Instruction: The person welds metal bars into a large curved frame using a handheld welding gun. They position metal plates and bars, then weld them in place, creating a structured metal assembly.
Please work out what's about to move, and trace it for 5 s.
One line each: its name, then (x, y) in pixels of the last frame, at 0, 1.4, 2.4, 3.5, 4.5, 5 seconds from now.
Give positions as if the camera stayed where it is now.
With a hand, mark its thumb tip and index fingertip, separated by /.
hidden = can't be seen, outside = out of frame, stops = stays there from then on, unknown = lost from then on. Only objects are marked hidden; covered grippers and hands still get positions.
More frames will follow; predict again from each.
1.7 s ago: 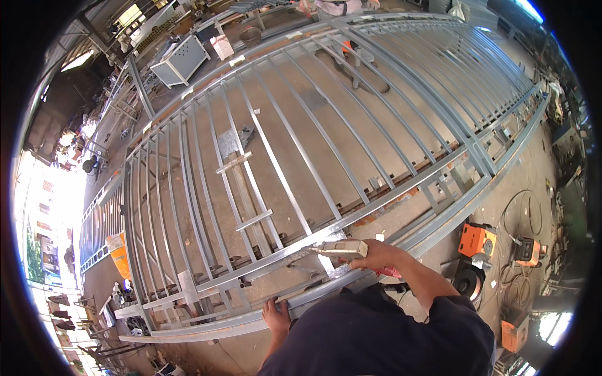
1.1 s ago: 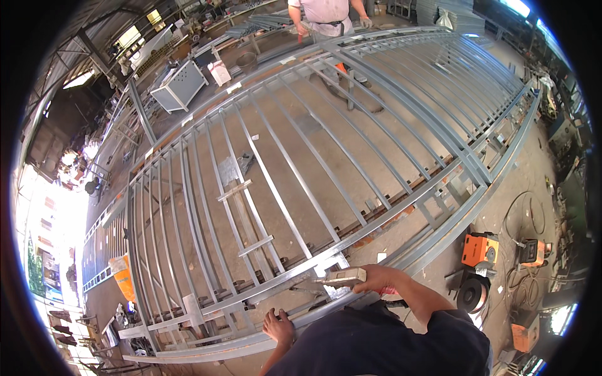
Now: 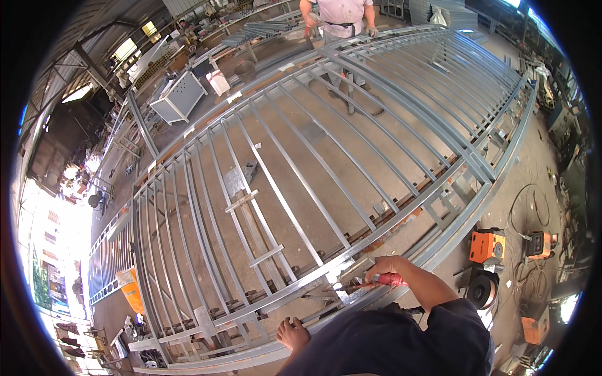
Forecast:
silver welding gun with red-wrapped handle: (357, 283) (365, 270) (352, 256) (376, 254) (380, 270) (363, 316)
left hand: (296, 319)/(288, 319) (293, 319)/(287, 319) (381, 266)/(379, 253) (400, 263)/(398, 252) (409, 273)/(406, 263) (399, 312)/(396, 298)
right hand: (366, 281)/(364, 281) (370, 279)/(377, 265) (424, 207)/(422, 201) (459, 167)/(463, 154) (431, 240)/(432, 242) (420, 289)/(404, 278)

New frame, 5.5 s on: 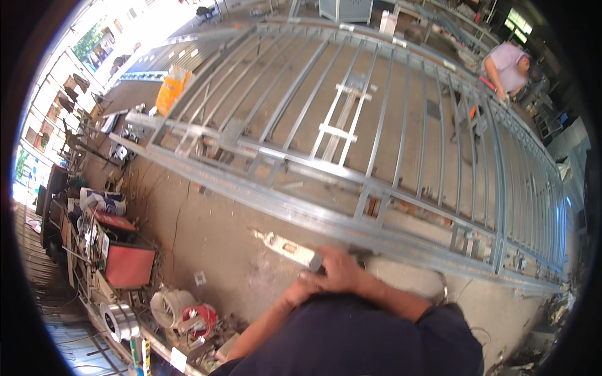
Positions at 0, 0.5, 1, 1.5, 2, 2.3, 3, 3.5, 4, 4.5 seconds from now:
silver welding gun with red-wrapped handle: (294, 252) (234, 249) (254, 163) (286, 159) (302, 164) (303, 164) (348, 160) (380, 142) (351, 141) (353, 146)
left hand: (324, 284)/(330, 269) (269, 267)/(273, 252) (249, 213)/(251, 209) (231, 166)/(231, 163) (234, 149)/(234, 147) (245, 151)/(245, 146) (270, 140)/(272, 136) (273, 158)/(273, 154) (279, 164)/(278, 159) (319, 148)/(314, 150)
right hand: (305, 275)/(303, 249) (235, 268)/(227, 224) (248, 175)/(262, 150) (273, 162)/(285, 163) (294, 167)/(293, 172) (299, 165)/(296, 170) (334, 164)/(345, 166) (372, 146)/(383, 149) (352, 143)/(352, 148) (355, 148)/(352, 153)

